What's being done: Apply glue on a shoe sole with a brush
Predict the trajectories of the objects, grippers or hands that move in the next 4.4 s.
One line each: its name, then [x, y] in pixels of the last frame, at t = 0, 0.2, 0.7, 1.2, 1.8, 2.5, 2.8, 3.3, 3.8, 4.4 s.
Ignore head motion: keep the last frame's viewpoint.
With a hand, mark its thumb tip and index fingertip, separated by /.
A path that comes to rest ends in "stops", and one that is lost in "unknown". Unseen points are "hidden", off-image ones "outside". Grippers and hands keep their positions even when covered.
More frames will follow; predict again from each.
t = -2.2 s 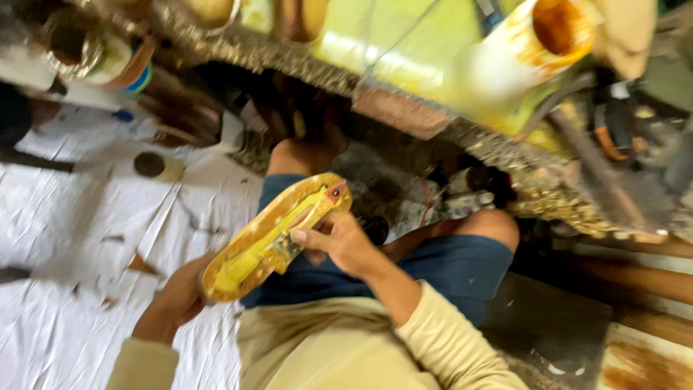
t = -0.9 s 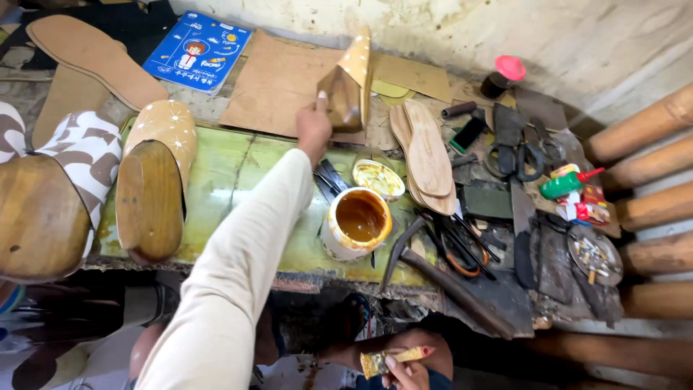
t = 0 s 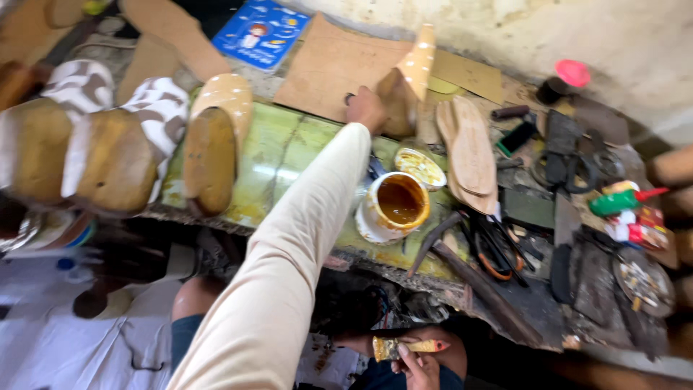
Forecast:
tan star-patterned shoe on wooden last: [405, 85] [391, 115] stops
tan star-patterned shoe on wooden last: [217, 143] [217, 143] [214, 138] [242, 310] [271, 340] [257, 347] [249, 339] [299, 337] [310, 338] [303, 340]
glue brush with red-tipped wooden handle: [409, 347] [408, 343] [388, 336] [339, 299] [349, 344] [351, 368] [503, 311] [463, 217] [384, 298] [358, 319]
left hand: [375, 106]/[367, 98] [375, 113]/[366, 96] [194, 164]/[177, 170] [141, 335]/[177, 323] [181, 337]/[214, 300] [210, 332]/[262, 298] [224, 314]/[267, 305] [254, 303]/[292, 301] [273, 311]/[290, 300] [269, 318]/[282, 300]
right hand: [402, 345]/[399, 340] [400, 344]/[396, 338] [382, 338]/[379, 329] [297, 352]/[324, 291] [315, 363]/[340, 328] [321, 382]/[351, 346] [464, 281]/[474, 269] [445, 209]/[451, 214] [382, 295]/[380, 281] [327, 305]/[336, 298]

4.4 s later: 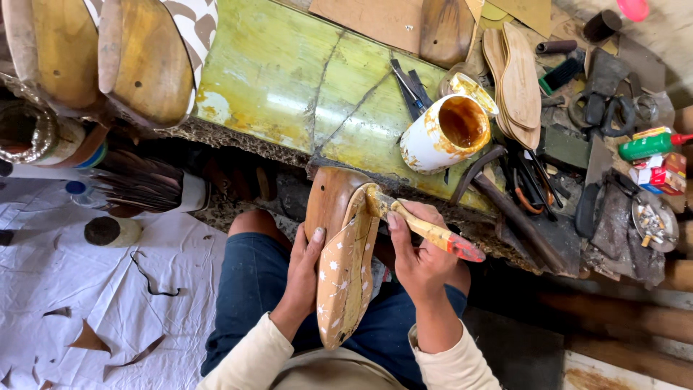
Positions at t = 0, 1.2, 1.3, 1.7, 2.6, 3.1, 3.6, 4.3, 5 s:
tan star-patterned shoe on wooden last: [343, 256] [331, 259] [328, 259] [324, 265] [319, 268] [320, 271] [318, 270] [317, 276] [326, 264]
glue brush with red-tipped wooden handle: [424, 225] [398, 247] [408, 235] [387, 247] [388, 245] [399, 232] [383, 242] [427, 222] [411, 225]
left hand: [323, 228]/[328, 216] [307, 230]/[318, 218] [306, 230]/[317, 219] [310, 229]/[321, 225] [310, 229]/[316, 235] [312, 229]/[321, 235] [310, 230]/[318, 239] [310, 236]/[334, 249] [305, 229]/[328, 239]
right hand: [393, 212]/[402, 206] [366, 236]/[371, 225] [374, 226]/[381, 214] [358, 238]/[357, 224] [357, 240]/[356, 229] [368, 230]/[369, 221] [358, 239]/[357, 226] [391, 223]/[397, 212] [368, 238]/[367, 244]

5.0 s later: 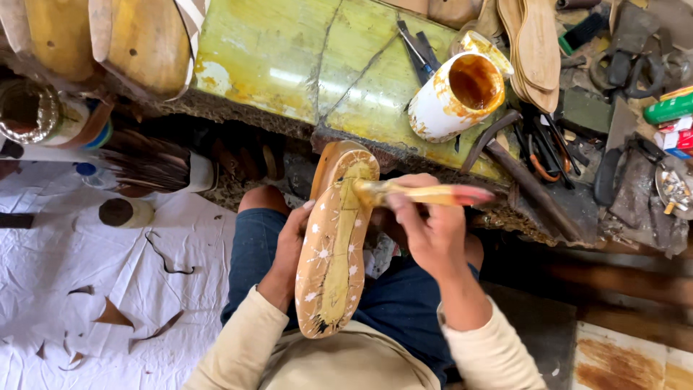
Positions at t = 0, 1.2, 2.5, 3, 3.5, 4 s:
tan star-patterned shoe on wooden last: [336, 238] [334, 235] [334, 231] [322, 221] [330, 211] [327, 209]
glue brush with red-tipped wooden handle: [422, 194] [417, 196] [408, 169] [413, 205] [374, 233] [379, 242]
left hand: [314, 204]/[337, 214] [311, 197]/[330, 195] [319, 198]/[321, 182] [298, 187]/[308, 178] [305, 176]/[316, 167] [298, 173]/[312, 165]
right hand: [378, 209]/[377, 214] [393, 197]/[392, 183] [387, 170]/[393, 176] [378, 216]/[381, 203] [358, 236]/[359, 226] [364, 244]/[361, 235]

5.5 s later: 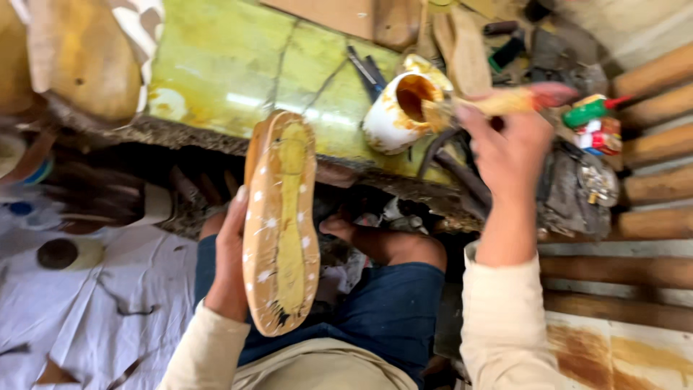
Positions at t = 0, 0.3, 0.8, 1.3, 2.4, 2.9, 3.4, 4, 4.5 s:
tan star-patterned shoe on wooden last: [280, 222] [291, 225] [308, 239] [308, 247] [301, 244] [293, 248] [275, 248] [282, 249] [304, 247]
glue brush with red-tipped wooden handle: [498, 104] [467, 52] [404, 197] [393, 189] [377, 207] [454, 173] [439, 166] [471, 169] [377, 218]
left hand: [246, 191]/[277, 182] [254, 196]/[289, 192] [280, 206]/[290, 191] [288, 213]/[294, 194] [283, 209]/[285, 192] [266, 217]/[279, 201] [276, 221]/[296, 209] [273, 216]/[293, 204] [283, 216]/[286, 194]
right hand: [463, 106]/[472, 101] [430, 73]/[443, 74] [379, 202]/[381, 191] [364, 190]/[371, 177] [347, 213]/[349, 200] [447, 169]/[447, 170] [422, 155]/[436, 156] [462, 164]/[467, 163] [347, 233]/[348, 222]

